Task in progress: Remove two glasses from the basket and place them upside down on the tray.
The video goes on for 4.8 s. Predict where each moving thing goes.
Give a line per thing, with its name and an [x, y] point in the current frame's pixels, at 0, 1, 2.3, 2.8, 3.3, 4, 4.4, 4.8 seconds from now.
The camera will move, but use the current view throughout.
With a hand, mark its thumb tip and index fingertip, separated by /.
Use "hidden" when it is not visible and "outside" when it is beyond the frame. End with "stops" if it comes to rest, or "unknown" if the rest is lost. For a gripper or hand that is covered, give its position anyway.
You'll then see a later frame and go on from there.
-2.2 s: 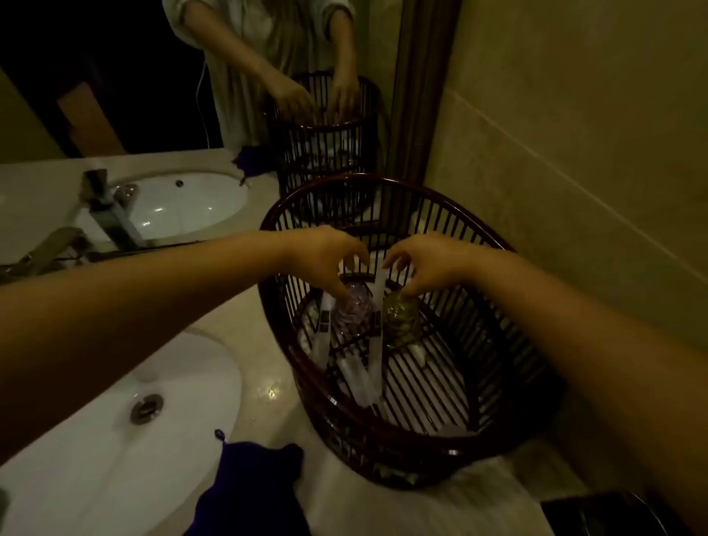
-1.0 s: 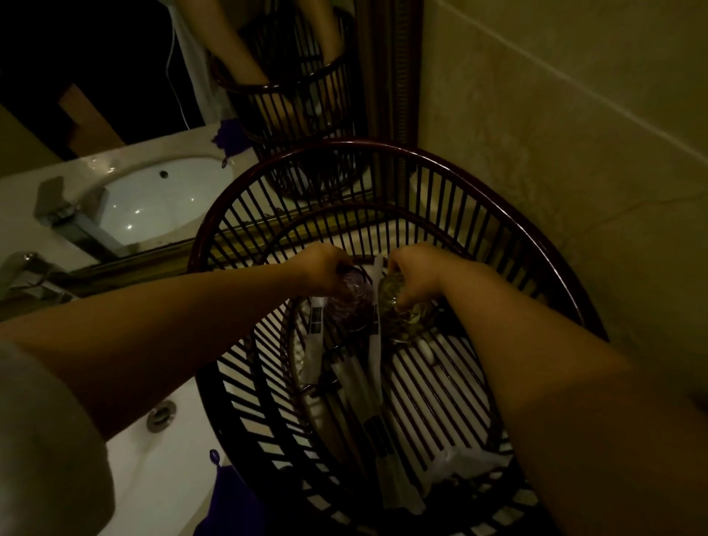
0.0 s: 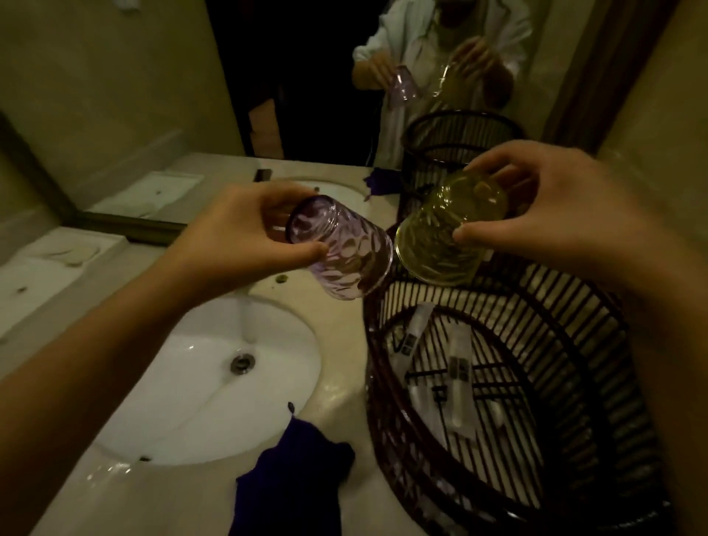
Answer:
purple glass: [341, 248] outside outside [29, 224] [50, 230] [42, 232] stops
yellow-green glass: [449, 229] outside outside [55, 237] [69, 241] stops
left hand: [327, 253]/[328, 188] outside outside [28, 219]/[26, 207] [47, 226]/[45, 214] [41, 265]/[45, 250] [51, 260]/[68, 258] [54, 261]/[73, 261]
right hand: [457, 238]/[456, 166] outside outside/[8, 238] [46, 234]/[68, 219] [59, 239]/[80, 222] [61, 252]/[90, 220] [64, 243]/[69, 223] [70, 241]/[75, 221]

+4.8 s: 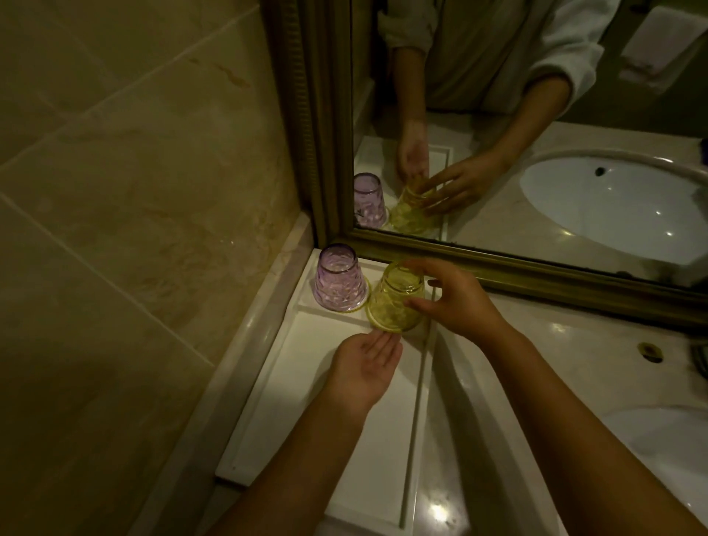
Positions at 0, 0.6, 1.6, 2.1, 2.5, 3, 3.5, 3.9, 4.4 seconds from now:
left hand: [380, 338]/[392, 329] [391, 329]/[393, 331] [391, 360]/[391, 318] [356, 295]/[306, 256] [350, 290]/[322, 257] [345, 286]/[316, 254] [345, 290]/[316, 257] [350, 311]/[311, 268] [378, 421]/[365, 361]
right hand: [403, 301]/[402, 262] [405, 300]/[404, 261] [408, 292]/[412, 254] [403, 293]/[406, 257] [397, 297]/[399, 263] [356, 357]/[354, 323] [358, 348]/[355, 311] [360, 345]/[357, 310] [427, 423]/[432, 371]

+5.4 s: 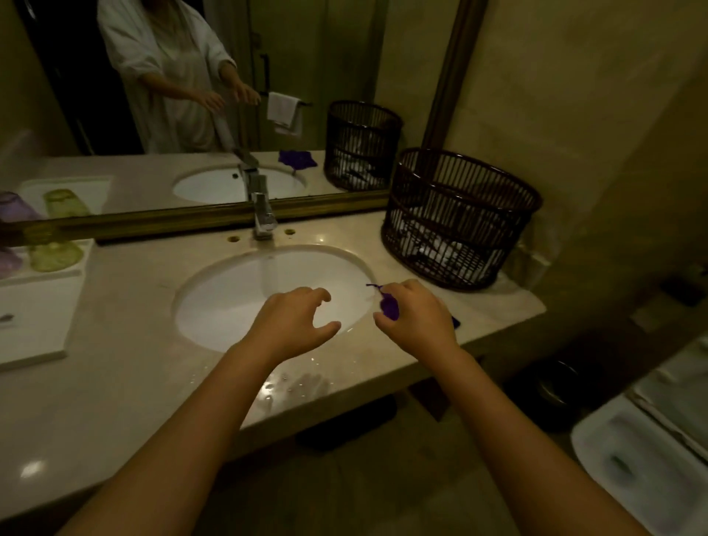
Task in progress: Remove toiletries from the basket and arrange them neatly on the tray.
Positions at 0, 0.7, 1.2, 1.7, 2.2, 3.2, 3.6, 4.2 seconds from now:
long comb packet with black label: hidden hidden hidden [449, 221] [431, 238] hidden hidden [449, 146]
long toothbrush packet with black label: hidden hidden hidden [413, 221] [413, 221] [405, 218] [410, 218] [456, 144]
left hand: [344, 320]/[333, 291] [453, 241]/[443, 226] [462, 185]/[450, 173] [461, 192]/[443, 185] [458, 192]/[447, 183] [458, 190]/[446, 183] [459, 189]/[447, 182] [457, 151]/[438, 155]
right hand: [372, 309]/[381, 282] [488, 237]/[491, 222] [490, 183]/[488, 172] [453, 211]/[443, 207] [430, 237]/[434, 233] [398, 233]/[402, 243] [405, 229]/[403, 233] [456, 149]/[440, 144]

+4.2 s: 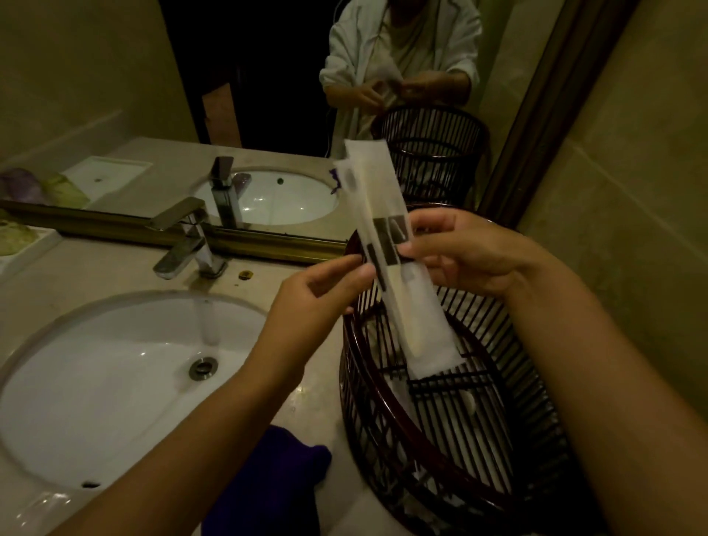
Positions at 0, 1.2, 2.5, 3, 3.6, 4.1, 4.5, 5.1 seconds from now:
long comb packet with black label: [393, 243] [283, 311] hidden hidden hidden hidden hidden hidden
long toothbrush packet with black label: [366, 254] [273, 310] hidden hidden hidden hidden hidden hidden
toothbrush packet with blue-marked toothpaste: [403, 400] [403, 402] [264, 325] [307, 354] [312, 353] [314, 354] [307, 358] [294, 348]
small flat white sachet: hidden [490, 506] [490, 506] [490, 506] [490, 515] [446, 387] [459, 391] [449, 278]
left hand: [371, 272]/[371, 253] [275, 327]/[280, 322] [268, 326]/[271, 311] [297, 355]/[302, 344] [297, 355]/[306, 344] [300, 357]/[307, 345] [298, 363]/[308, 352] [291, 353]/[299, 342]
right hand: [405, 255]/[383, 231] [407, 430]/[417, 423] [288, 270]/[294, 264] [475, 466]/[474, 461] [470, 496]/[485, 502] [452, 383]/[453, 380] [464, 391]/[481, 381] [446, 278]/[448, 272]

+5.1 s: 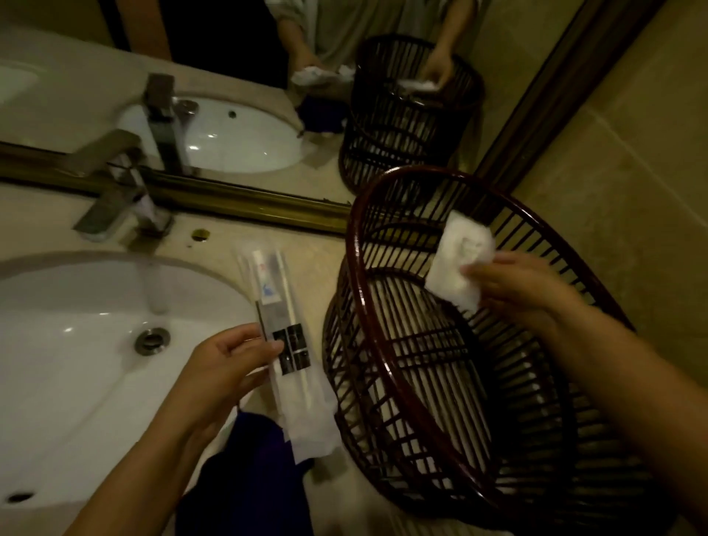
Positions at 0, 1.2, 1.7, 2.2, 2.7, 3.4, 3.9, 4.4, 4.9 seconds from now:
toothbrush packet with blue-marked toothpaste: [291, 348] hidden hidden outside outside outside outside outside outside
small flat white sachet: [460, 261] hidden outside outside outside outside outside outside outside

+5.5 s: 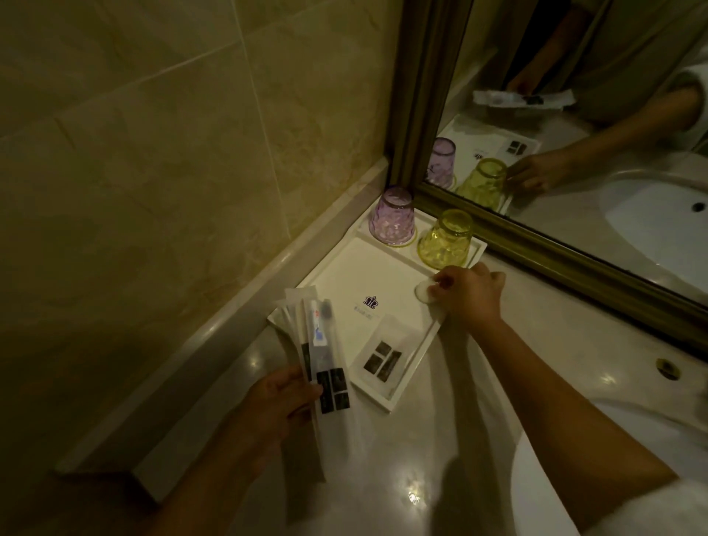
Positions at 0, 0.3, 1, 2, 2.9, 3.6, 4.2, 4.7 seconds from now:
long comb packet with black label: hidden hidden [314, 350] [286, 369] [324, 352] [349, 285] stops
long toothbrush packet with black label: hidden hidden hidden hidden [298, 368] [284, 380] [296, 371] [371, 300]
toothbrush packet with blue-marked toothpaste: [332, 389] [331, 386] [348, 381] [325, 289] [313, 283] stops
left hand: [320, 391]/[325, 369] [319, 388]/[324, 367] [321, 374]/[329, 360] [284, 397]/[289, 379] [299, 372]/[304, 370] [274, 384]/[282, 374] [283, 376]/[290, 369] [318, 324]/[316, 298]
right hand: [431, 285]/[435, 279] [436, 303]/[432, 292] [344, 369]/[349, 370] [325, 306]/[339, 276] [330, 359]/[331, 365] [347, 292]/[351, 298] [325, 309]/[332, 296] [377, 282]/[385, 286]

